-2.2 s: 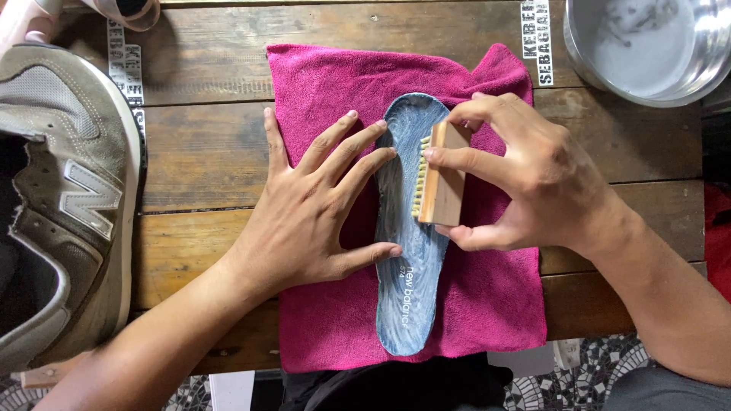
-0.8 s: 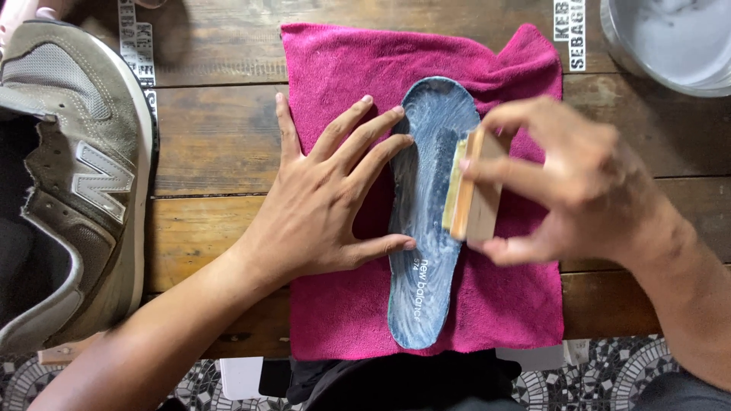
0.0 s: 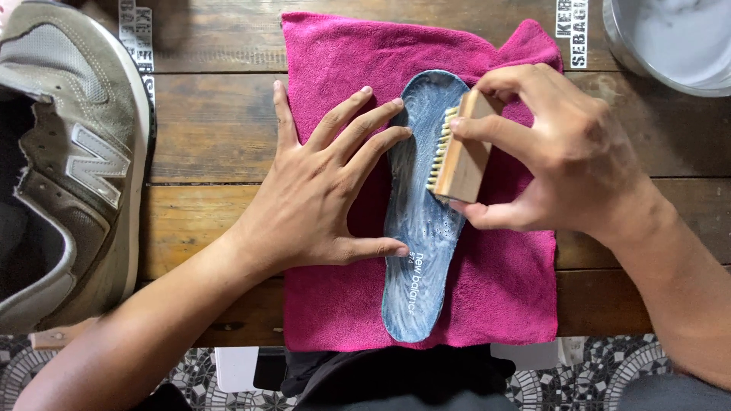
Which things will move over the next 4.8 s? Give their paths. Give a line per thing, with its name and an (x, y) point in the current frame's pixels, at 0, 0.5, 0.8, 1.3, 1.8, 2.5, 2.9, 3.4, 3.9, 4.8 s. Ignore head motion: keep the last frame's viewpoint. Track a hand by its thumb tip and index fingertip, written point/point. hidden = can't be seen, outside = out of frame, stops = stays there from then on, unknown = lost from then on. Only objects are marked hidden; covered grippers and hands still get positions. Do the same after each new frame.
wooden scrub brush: (463, 148) (446, 207) (446, 208) (459, 191) (452, 171) (464, 186) (444, 241) (449, 221) (423, 224) (413, 218)
left hand: (413, 258)/(411, 131) (414, 257)/(409, 131) (415, 258)/(411, 130) (416, 259)/(410, 129) (415, 259)/(411, 129) (419, 259)/(412, 129) (417, 255)/(411, 128) (403, 222)/(413, 134) (399, 223)/(411, 133) (394, 217)/(412, 130)
right hand: (452, 201)/(460, 124) (441, 245)/(428, 183) (443, 251)/(430, 180) (452, 229)/(451, 170) (442, 212)/(444, 146) (462, 223)/(464, 169) (438, 284)/(426, 223) (441, 257)/(446, 207) (417, 247)/(407, 198) (401, 251)/(400, 201)

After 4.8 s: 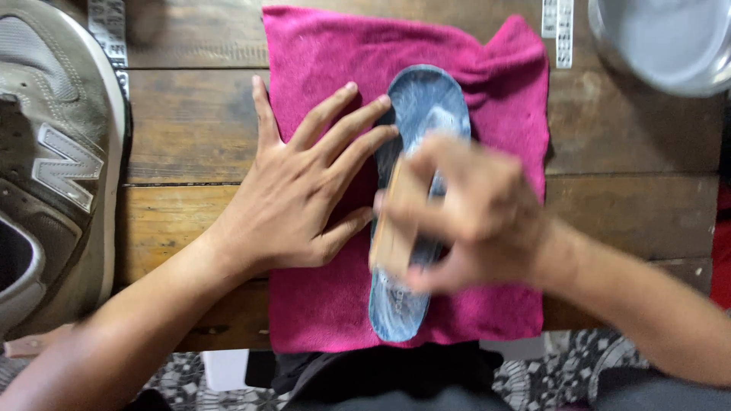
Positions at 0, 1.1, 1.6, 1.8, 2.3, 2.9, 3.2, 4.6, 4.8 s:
wooden scrub brush: (400, 217) (424, 243) (400, 286) (437, 215) (406, 245) (432, 263) (435, 254) (449, 189) (423, 214)
left hand: (380, 216)/(397, 127) (384, 215)/(397, 129) (382, 216)/(396, 129) (386, 217)/(396, 129) (383, 220)/(397, 130) (387, 217)/(398, 128) (387, 216)/(400, 127) (390, 214)/(387, 107) (389, 214)/(386, 107)
right hand: (388, 251)/(386, 200) (406, 250)/(419, 239) (376, 301)/(395, 280) (423, 220)/(430, 220) (389, 262)/(394, 238) (418, 291)/(439, 263) (423, 282)/(438, 248) (437, 245)/(435, 170) (412, 255)/(408, 196)

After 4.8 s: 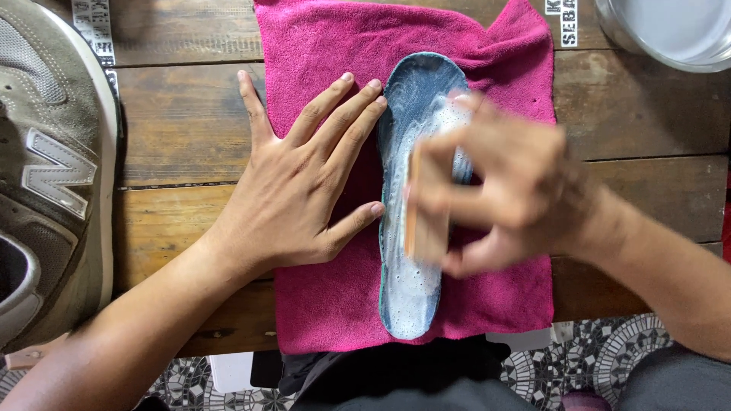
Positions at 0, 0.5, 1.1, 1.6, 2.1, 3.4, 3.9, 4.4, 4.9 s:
wooden scrub brush: (427, 208) (419, 191) (429, 149) (415, 185) (440, 120) (464, 106) (456, 124) (443, 122) (468, 123)
right hand: (417, 251)/(411, 190) (409, 216)/(413, 187) (415, 200)/(422, 131) (408, 229)/(407, 174) (417, 170)/(441, 101) (452, 180)/(458, 82) (443, 170)/(456, 107) (430, 174)/(441, 104) (469, 182)/(464, 107)

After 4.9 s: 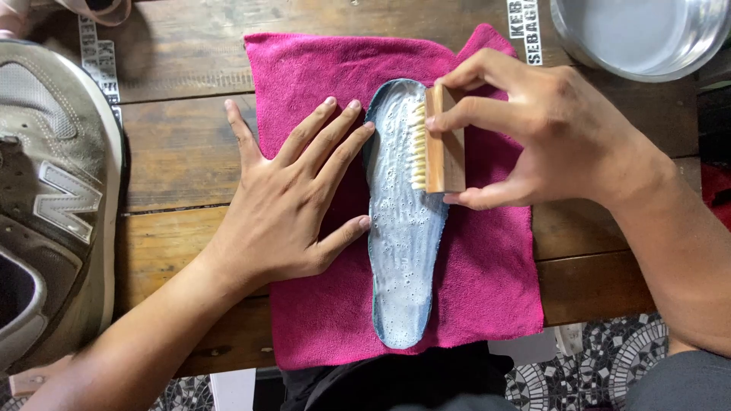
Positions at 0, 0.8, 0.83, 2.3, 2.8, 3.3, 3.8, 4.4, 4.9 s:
wooden scrub brush: (441, 139) (454, 172) (454, 171) (456, 128) (465, 132) (444, 170) (447, 161) (429, 250) (429, 208)
right hand: (447, 194)/(435, 126) (449, 226)/(446, 155) (450, 227)/(447, 157) (447, 179)/(444, 113) (450, 170)/(443, 117) (434, 222)/(428, 156) (433, 215)/(438, 142) (432, 320)/(416, 241) (414, 246)/(427, 191)

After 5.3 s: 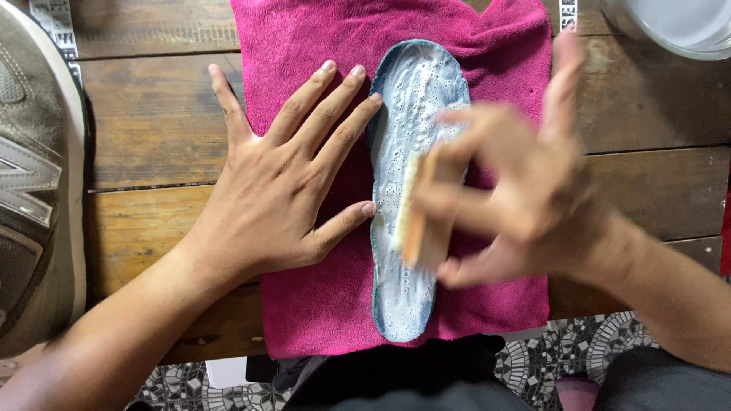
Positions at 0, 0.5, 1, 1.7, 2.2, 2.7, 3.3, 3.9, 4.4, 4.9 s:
wooden scrub brush: (428, 208) (430, 232) (405, 218) (386, 157) (395, 88) (407, 131) (435, 183) (447, 115) (446, 193) (430, 277)
left hand: (386, 211)/(381, 95) (382, 212)/(380, 95) (379, 208)/(352, 76) (376, 211)/(349, 77) (381, 211)/(351, 77) (378, 216)/(372, 100) (379, 219)/(377, 119) stops
right hand: (413, 270)/(419, 194) (418, 270)/(429, 223) (393, 271)/(387, 202) (389, 213)/(358, 142) (395, 160)/(388, 60) (408, 191)/(388, 104) (425, 221)/(424, 166) (423, 171)/(439, 88) (434, 224)/(442, 177) (411, 299)/(427, 279)

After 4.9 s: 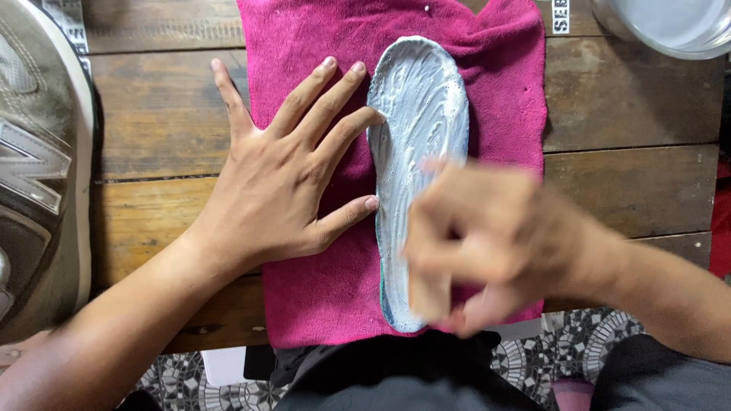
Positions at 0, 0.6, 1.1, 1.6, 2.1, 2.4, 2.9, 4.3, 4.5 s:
wooden scrub brush: (429, 265) (452, 125) (453, 125) (450, 121) (432, 135) (432, 136) (441, 122) (424, 251) (443, 121)
left hand: (385, 205)/(379, 111) (387, 203)/(380, 111) (386, 204)/(382, 112) (377, 169)/(376, 158) (390, 177)/(373, 171) (384, 173)/(371, 173) (329, 163)/(357, 158) (393, 243)/(384, 95) (393, 243)/(385, 96)
right hand: (411, 286)/(426, 266) (422, 182)/(442, 103) (425, 184)/(442, 102) (419, 189)/(460, 95) (407, 211)/(441, 108) (407, 212)/(440, 106) (420, 198)/(453, 93) (426, 302)/(401, 243) (431, 195)/(430, 115)

